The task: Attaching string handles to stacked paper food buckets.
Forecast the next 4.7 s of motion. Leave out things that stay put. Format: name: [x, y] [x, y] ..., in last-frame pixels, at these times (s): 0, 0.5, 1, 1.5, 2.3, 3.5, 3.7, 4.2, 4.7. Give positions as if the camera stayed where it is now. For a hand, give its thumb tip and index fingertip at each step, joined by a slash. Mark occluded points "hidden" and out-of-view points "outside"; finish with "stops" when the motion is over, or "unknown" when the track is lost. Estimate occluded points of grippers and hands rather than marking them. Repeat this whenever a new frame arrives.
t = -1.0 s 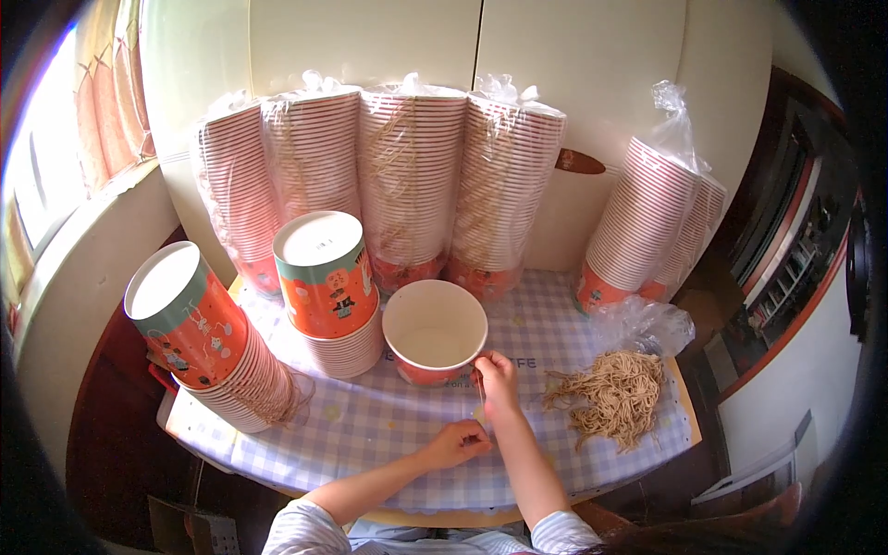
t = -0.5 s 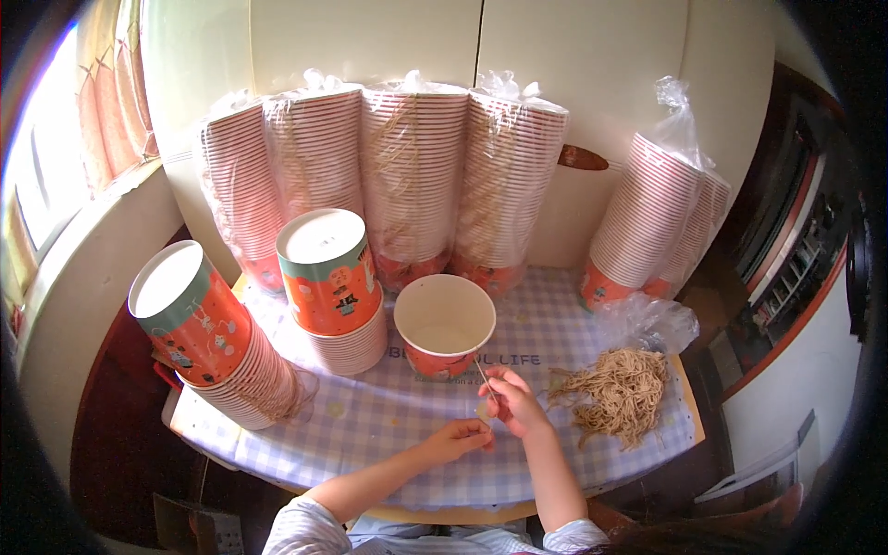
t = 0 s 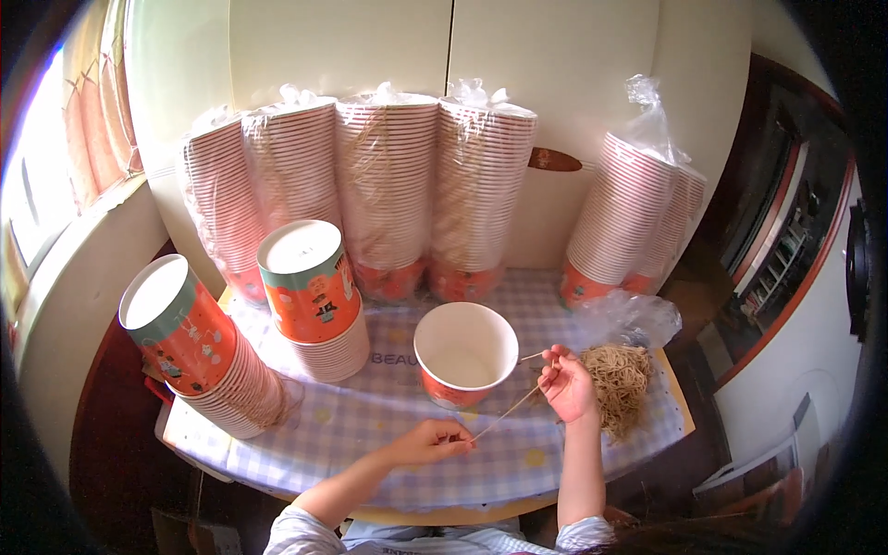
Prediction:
orange paper bucket with white interior: [465, 355] [497, 355] [498, 354] [505, 350] [502, 356] [505, 362] [508, 361] [509, 342] [492, 327]
tan string handle: [524, 398] [491, 354] [486, 326] [501, 343] [504, 346] [499, 357] [501, 358] [511, 352] [519, 329]
left hand: [467, 447]/[470, 448] [395, 380]/[390, 377] [447, 342]/[442, 336] [455, 354]/[455, 342] [462, 363]/[452, 369] [457, 366]/[444, 363] [460, 366]/[446, 362] [456, 361]/[457, 353] [454, 360]/[451, 354]
right hand: [563, 359]/[557, 347] [579, 332]/[570, 315] [485, 330]/[484, 310] [461, 351]/[461, 343] [472, 348]/[475, 343] [467, 356]/[467, 355] stops

